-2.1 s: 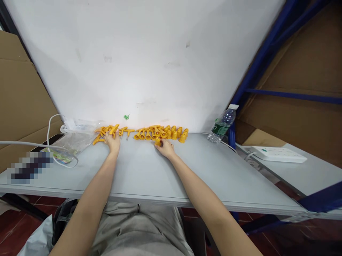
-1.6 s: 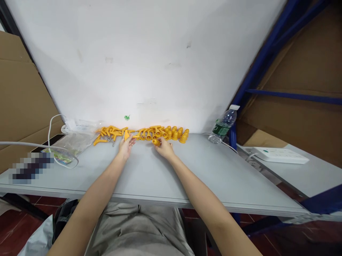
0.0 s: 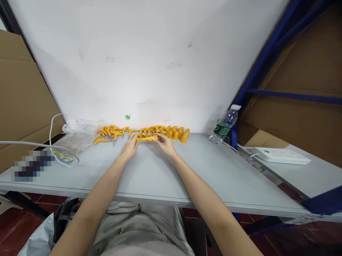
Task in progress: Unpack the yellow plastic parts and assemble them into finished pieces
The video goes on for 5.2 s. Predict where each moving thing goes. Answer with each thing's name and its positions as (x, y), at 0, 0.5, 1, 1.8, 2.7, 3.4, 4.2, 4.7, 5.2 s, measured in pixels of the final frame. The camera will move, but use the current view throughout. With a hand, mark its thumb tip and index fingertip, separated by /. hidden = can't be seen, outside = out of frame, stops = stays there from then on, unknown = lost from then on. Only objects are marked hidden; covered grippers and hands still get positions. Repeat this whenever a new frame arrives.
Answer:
yellow T-handle corkscrew: (138, 139) (138, 137) (139, 137) (140, 138) (138, 137) (139, 137) (142, 128) (146, 128) hidden
yellow plastic sleeve: (152, 138) (150, 137) (152, 138) (154, 138) (152, 137) (151, 138) (153, 132) (153, 130) hidden
left hand: (141, 142)/(141, 134) (139, 138)/(140, 132) (141, 140)/(142, 134) (144, 141)/(144, 135) (141, 139)/(140, 133) (139, 138)/(140, 134) (136, 138)/(134, 131) (140, 141)/(139, 134) (140, 143)/(140, 135)
right hand: (152, 139)/(152, 134) (152, 137)/(152, 135) (157, 135)/(159, 144) (157, 131)/(160, 142) (153, 138)/(154, 137) (153, 138)/(154, 136) (151, 136)/(154, 131) (153, 137)/(148, 132) (172, 135)/(174, 127)

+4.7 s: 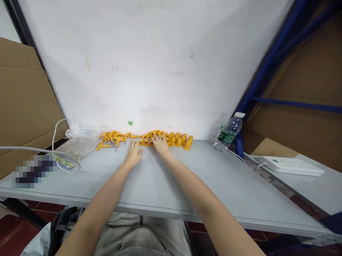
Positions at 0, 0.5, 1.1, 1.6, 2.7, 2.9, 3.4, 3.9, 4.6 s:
yellow T-handle corkscrew: (149, 134) hidden hidden (115, 143) (131, 151) (132, 153) (131, 151) (133, 153) (134, 147)
yellow plastic sleeve: hidden hidden (179, 142) (175, 137) (165, 140) (164, 140) (162, 140) (159, 141) (154, 145)
left hand: (142, 148)/(141, 140) (142, 149)/(142, 142) (141, 150)/(142, 144) (123, 149)/(121, 144) (130, 145)/(129, 145) (132, 148)/(131, 147) (134, 151)/(130, 147) (130, 155)/(130, 152) (132, 148)/(134, 143)
right hand: (156, 143)/(151, 138) (175, 142)/(177, 133) (182, 145)/(183, 143) (172, 139)/(174, 133) (162, 144)/(164, 137) (162, 144)/(164, 137) (161, 144)/(162, 138) (160, 146)/(159, 139) (158, 148)/(155, 140)

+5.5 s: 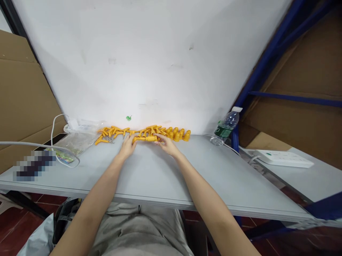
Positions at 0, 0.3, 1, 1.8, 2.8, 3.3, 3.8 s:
right hand: (155, 141)/(152, 134) (154, 141)/(152, 134) (156, 135)/(154, 140) (155, 138)/(156, 143) (156, 134)/(159, 143) (154, 135)/(154, 138) (153, 140)/(153, 137)

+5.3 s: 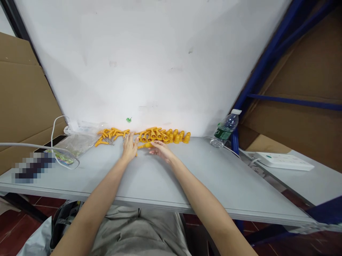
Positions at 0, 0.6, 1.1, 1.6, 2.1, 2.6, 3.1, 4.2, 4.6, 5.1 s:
yellow T-handle corkscrew: (139, 147) (146, 131) (147, 131) hidden hidden hidden hidden hidden hidden hidden
yellow plastic sleeve: (149, 145) (153, 132) (153, 134) hidden hidden hidden hidden hidden hidden hidden
yellow T-handle corkscrew: hidden hidden hidden hidden (100, 143) (99, 142) (96, 140) (108, 121) (105, 122) (108, 133)
yellow plastic sleeve: hidden hidden (176, 138) (177, 137) (177, 138) (178, 138) (177, 138) (176, 137) (176, 136) (160, 138)
yellow T-handle corkscrew: hidden hidden hidden hidden hidden hidden hidden (109, 140) (117, 144) (128, 148)
left hand: (137, 138)/(136, 133) (133, 137)/(134, 135) (135, 138)/(137, 136) (136, 139)/(138, 138) (139, 145)/(140, 148) (110, 140)/(107, 136) (103, 144)/(104, 141) (106, 126)/(111, 128) (102, 128)/(109, 124) (109, 138)/(115, 138)
right hand: (150, 142)/(153, 143) (151, 137)/(146, 132) (147, 141)/(147, 129) (174, 139)/(174, 137) (176, 139)/(176, 138) (176, 137)/(176, 137) (176, 136)/(175, 136) (175, 136)/(173, 134) (175, 135)/(173, 135) (155, 139)/(156, 140)

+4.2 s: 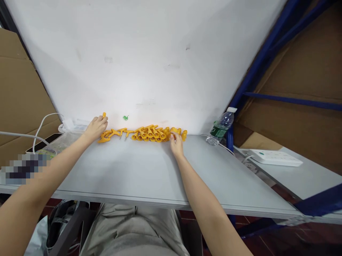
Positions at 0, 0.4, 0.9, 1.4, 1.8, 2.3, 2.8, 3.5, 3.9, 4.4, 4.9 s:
yellow T-handle corkscrew: (104, 119) (100, 120) (104, 131) (104, 133) (103, 137) (104, 139) (99, 130) (125, 133) (127, 136) stops
yellow plastic sleeve: (173, 135) (173, 134) (157, 136) (126, 148) (125, 152) (130, 153) (114, 143) (153, 141) (153, 139) (150, 138) (150, 137)
yellow T-handle corkscrew: (105, 139) (113, 143) (124, 146) (124, 144) (125, 147) (126, 148) (112, 137) hidden hidden hidden hidden
left hand: (102, 124)/(107, 126) (98, 126)/(105, 122) (105, 136)/(111, 136) (107, 136)/(113, 136) (106, 136)/(108, 137) (110, 138)/(110, 137) (96, 131)/(98, 129) (125, 136)/(125, 129) (127, 139)/(127, 132) stops
right hand: (171, 134)/(170, 132) (172, 134)/(169, 133) (152, 137)/(153, 138) (126, 151)/(124, 152) (126, 153)/(126, 155) (130, 152)/(128, 154) (114, 144)/(111, 141) (149, 143)/(152, 141) (150, 139)/(154, 137) (150, 138)/(151, 134) (150, 138)/(151, 134)

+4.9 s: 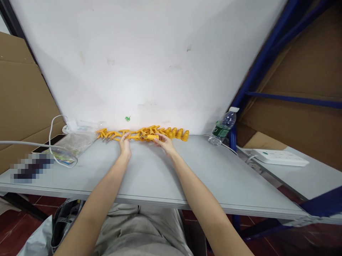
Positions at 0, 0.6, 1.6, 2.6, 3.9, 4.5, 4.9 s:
yellow T-handle corkscrew: (132, 138) (132, 138) (138, 137) (142, 142) (141, 139) stops
left hand: (129, 140)/(130, 133) (130, 139)/(130, 133) (139, 137)/(141, 131) (142, 144)/(144, 138) (144, 139)/(143, 135) stops
right hand: (153, 138)/(153, 134) (153, 138)/(154, 134) (155, 134)/(156, 142) (159, 131)/(157, 140) (155, 133)/(157, 139) (156, 132)/(161, 142) (156, 136)/(156, 135)

